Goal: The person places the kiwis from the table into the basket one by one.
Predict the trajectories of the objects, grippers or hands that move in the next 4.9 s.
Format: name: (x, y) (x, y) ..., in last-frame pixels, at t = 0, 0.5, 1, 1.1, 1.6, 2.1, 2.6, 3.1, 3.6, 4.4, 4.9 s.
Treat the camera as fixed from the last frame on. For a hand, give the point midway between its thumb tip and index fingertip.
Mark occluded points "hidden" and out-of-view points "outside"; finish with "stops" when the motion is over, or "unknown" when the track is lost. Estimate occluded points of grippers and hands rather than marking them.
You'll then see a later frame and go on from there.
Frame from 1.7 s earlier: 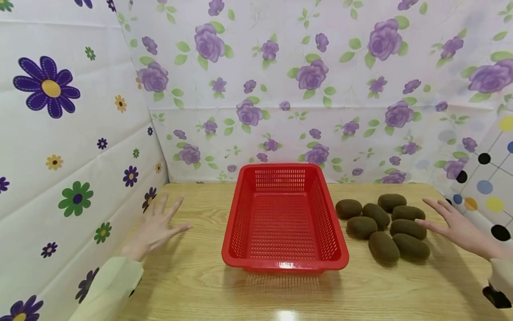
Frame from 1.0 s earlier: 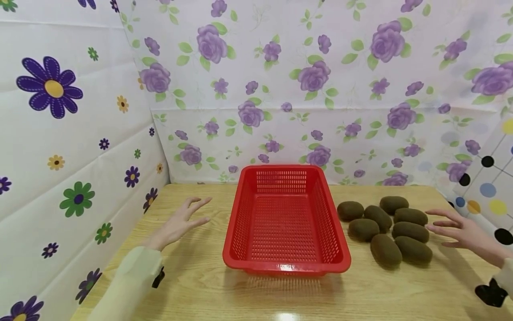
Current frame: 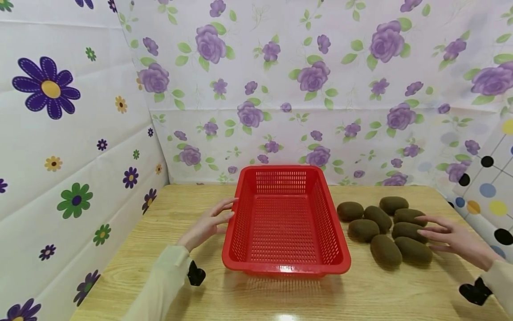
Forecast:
brown kiwi: (410, 232) (409, 232) (408, 232) (408, 232) (414, 227) (409, 218) (393, 209) (372, 201) (343, 191) (288, 195) (271, 211)
right hand: (412, 223) (410, 224) (408, 226) (407, 225) (415, 219) (409, 211) (393, 204) (372, 194) (343, 184) (286, 188) (269, 204)

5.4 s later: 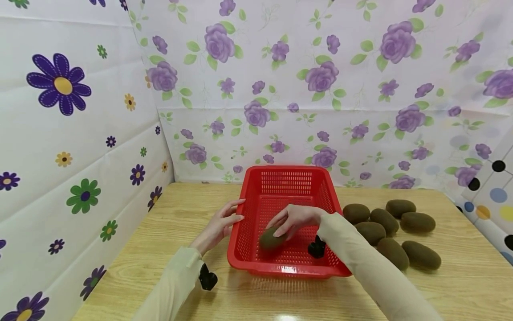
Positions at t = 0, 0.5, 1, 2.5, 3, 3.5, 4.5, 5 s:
brown kiwi: (273, 238) (266, 247) (261, 248) (268, 247) stops
right hand: (268, 229) (262, 239) (255, 234) (310, 198) (352, 195) (385, 202) (420, 214) (421, 214)

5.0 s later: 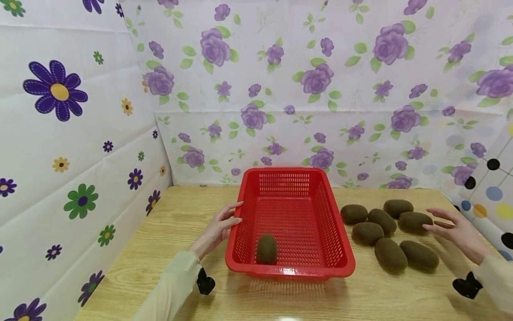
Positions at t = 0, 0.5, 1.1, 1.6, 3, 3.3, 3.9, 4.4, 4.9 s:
brown kiwi: (415, 223) (415, 223) (417, 223) (416, 224) (418, 218) (410, 213) (378, 199) (341, 194) (312, 198)
right hand: (418, 213) (416, 215) (411, 215) (412, 217) (416, 210) (408, 205) (377, 193) (339, 187) (308, 192)

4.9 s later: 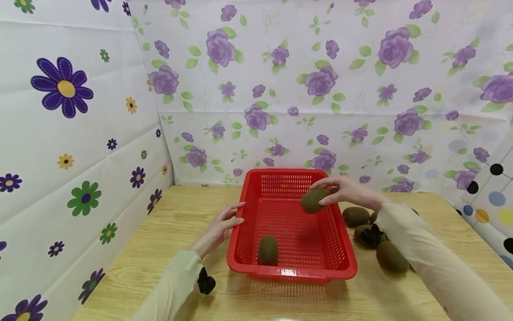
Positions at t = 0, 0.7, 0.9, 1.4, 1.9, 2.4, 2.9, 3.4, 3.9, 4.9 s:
brown kiwi: (316, 200) (293, 221) (291, 227) (289, 245) (290, 250) stops
right hand: (311, 194) (288, 215) (285, 221) (283, 236) (283, 244) (281, 245) (281, 227) (296, 204) (337, 194) (397, 207)

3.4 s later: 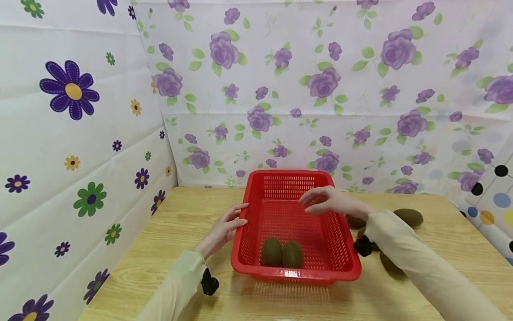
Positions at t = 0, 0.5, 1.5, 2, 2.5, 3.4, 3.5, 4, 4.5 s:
brown kiwi: (409, 218) (409, 218) (409, 218) (409, 218) (409, 218) (409, 219) (409, 219) (410, 211) (399, 199)
right hand: (300, 205) (340, 195) (401, 208) (408, 210) (406, 210) (401, 215) (401, 216) (403, 208) (396, 195)

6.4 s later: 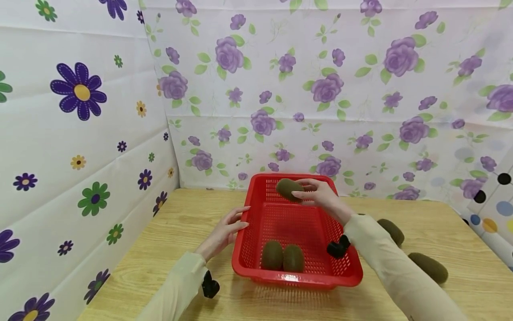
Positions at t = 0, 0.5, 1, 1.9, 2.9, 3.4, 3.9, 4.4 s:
brown kiwi: (290, 190) (278, 205) (273, 220) (272, 232) stops
right hand: (291, 187) (278, 201) (272, 216) (270, 225) (274, 208) (294, 189) (329, 186) (367, 193)

